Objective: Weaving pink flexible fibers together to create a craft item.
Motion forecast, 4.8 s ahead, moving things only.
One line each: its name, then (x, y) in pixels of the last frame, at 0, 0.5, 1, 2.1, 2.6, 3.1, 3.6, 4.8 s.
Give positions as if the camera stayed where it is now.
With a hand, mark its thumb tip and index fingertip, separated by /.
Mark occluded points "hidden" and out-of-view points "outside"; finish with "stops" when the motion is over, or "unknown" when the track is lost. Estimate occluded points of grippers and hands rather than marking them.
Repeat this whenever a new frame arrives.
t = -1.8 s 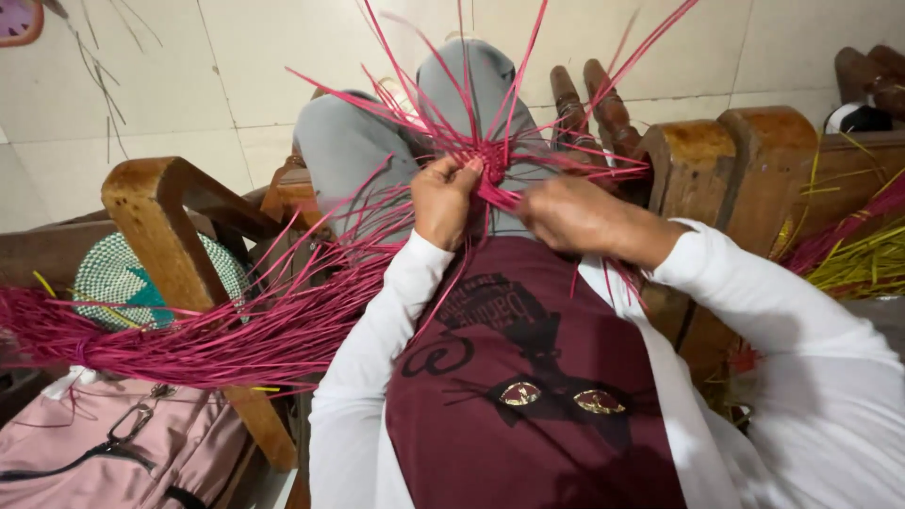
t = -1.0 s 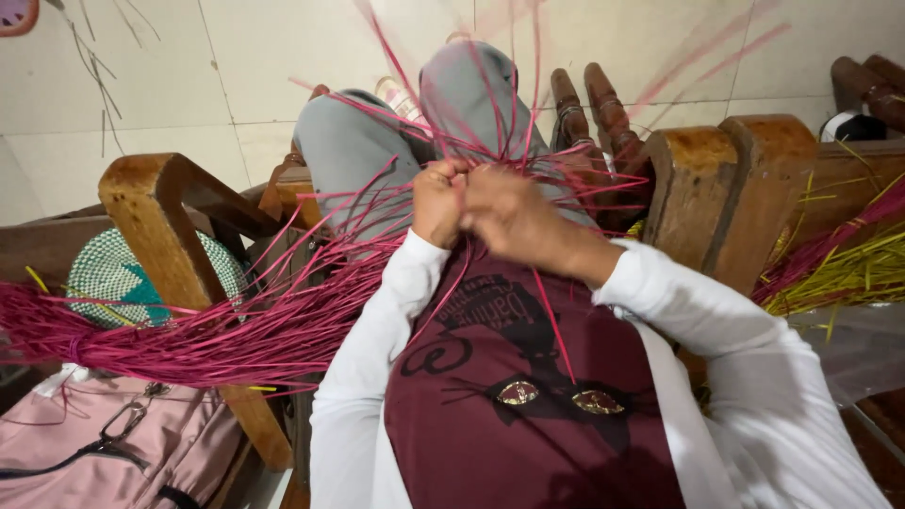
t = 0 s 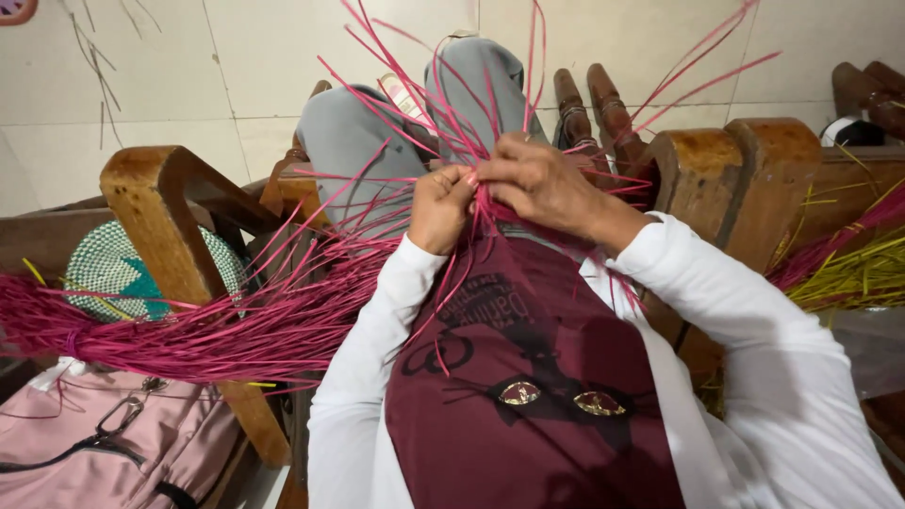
pink woven fiber piece: (485, 184) (487, 183) (490, 180) (489, 183) (505, 177) (490, 181) stops
left hand: (474, 175)/(482, 178) (475, 185)/(487, 184) (483, 187)/(489, 181) (484, 188)/(493, 184) (500, 189)/(496, 191) (484, 188)/(490, 184) (479, 183)/(480, 191) (471, 184)/(478, 183)
right hand: (489, 184)/(482, 178) (483, 191)/(484, 186) (489, 170)/(492, 174) (492, 184)/(500, 187) (505, 169)/(507, 173) (491, 187)/(492, 184) (492, 227)/(493, 229) (494, 176)/(486, 171)

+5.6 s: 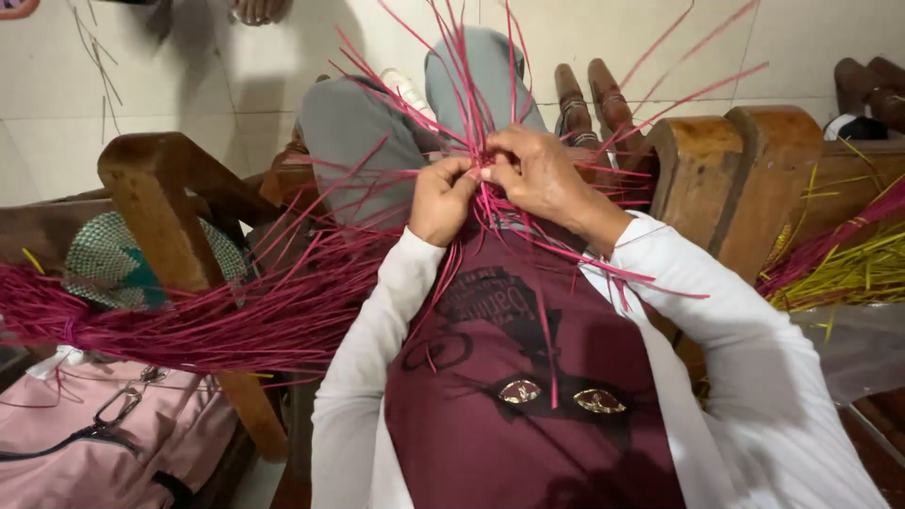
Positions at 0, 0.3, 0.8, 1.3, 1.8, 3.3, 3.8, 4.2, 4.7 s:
right hand: (489, 168)/(482, 155) (480, 167)/(480, 162) (475, 157)/(479, 160) (485, 168)/(494, 167) (483, 163)/(478, 155) (484, 220)/(492, 212) (488, 164)/(485, 144) (486, 172)/(486, 159) (504, 188)/(496, 186)

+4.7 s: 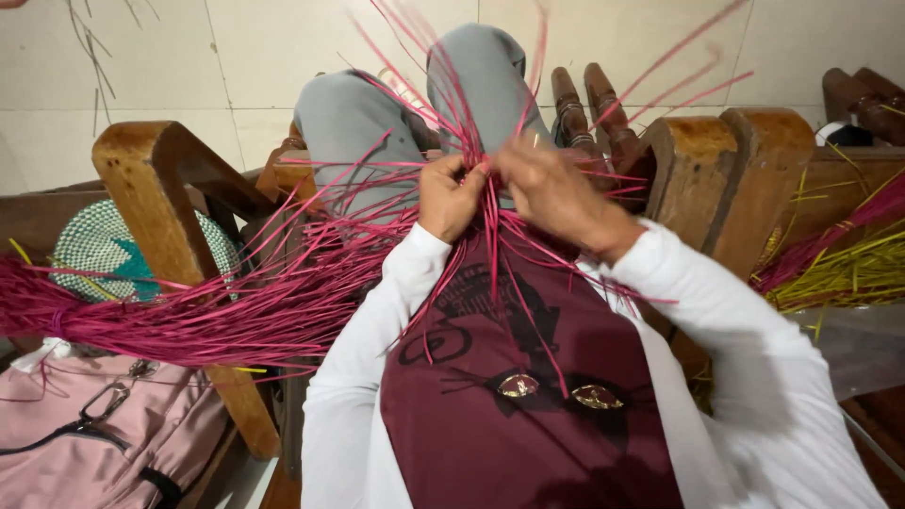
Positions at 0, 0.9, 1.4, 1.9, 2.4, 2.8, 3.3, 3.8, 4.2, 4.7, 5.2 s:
left hand: (485, 167)/(485, 174) (492, 134)/(497, 147) (471, 161)/(481, 158) (395, 240)/(392, 241) (422, 198)/(426, 180) (472, 179)/(468, 173) (325, 257)/(320, 255) (467, 167)/(455, 149) (475, 146)/(476, 151) (473, 164)/(476, 164) (479, 164)/(483, 163)
right hand: (503, 182)/(495, 180) (492, 180)/(515, 170) (482, 159)/(469, 151) (474, 158)/(484, 161) (476, 161)/(480, 164) (479, 167)/(475, 167) (473, 175)/(467, 176) (506, 128)/(513, 125) (496, 153)/(497, 142) (503, 160)/(486, 140) (474, 156)/(467, 140)

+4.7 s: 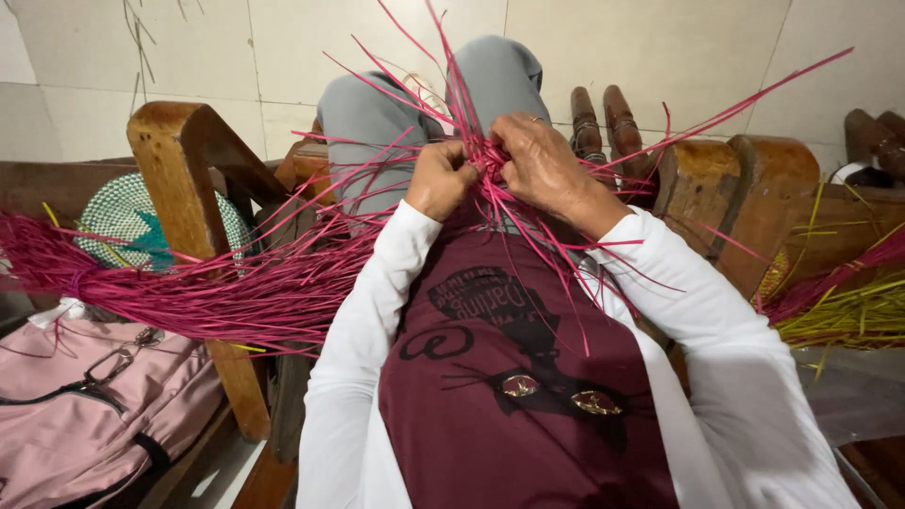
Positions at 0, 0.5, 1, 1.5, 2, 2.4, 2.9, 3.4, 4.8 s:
pink woven fiber piece: (486, 157) (482, 157) (485, 162) (491, 164) (475, 162) (469, 172) (447, 193) (430, 207) (467, 204)
left hand: (483, 167)/(486, 166) (488, 167)/(492, 166) (493, 174)/(494, 176) (490, 164)/(492, 170) (440, 169)/(440, 157) (208, 320)/(189, 304) (188, 338)/(188, 330) (295, 323)/(301, 321) (444, 219)/(447, 211)
right hand: (512, 164)/(497, 144) (483, 157)/(478, 142) (480, 132)/(482, 132) (498, 171)/(504, 171) (492, 142)/(500, 142) (489, 150)/(497, 151) (468, 184)/(476, 186) (447, 214)/(451, 217) (499, 212)/(504, 222)

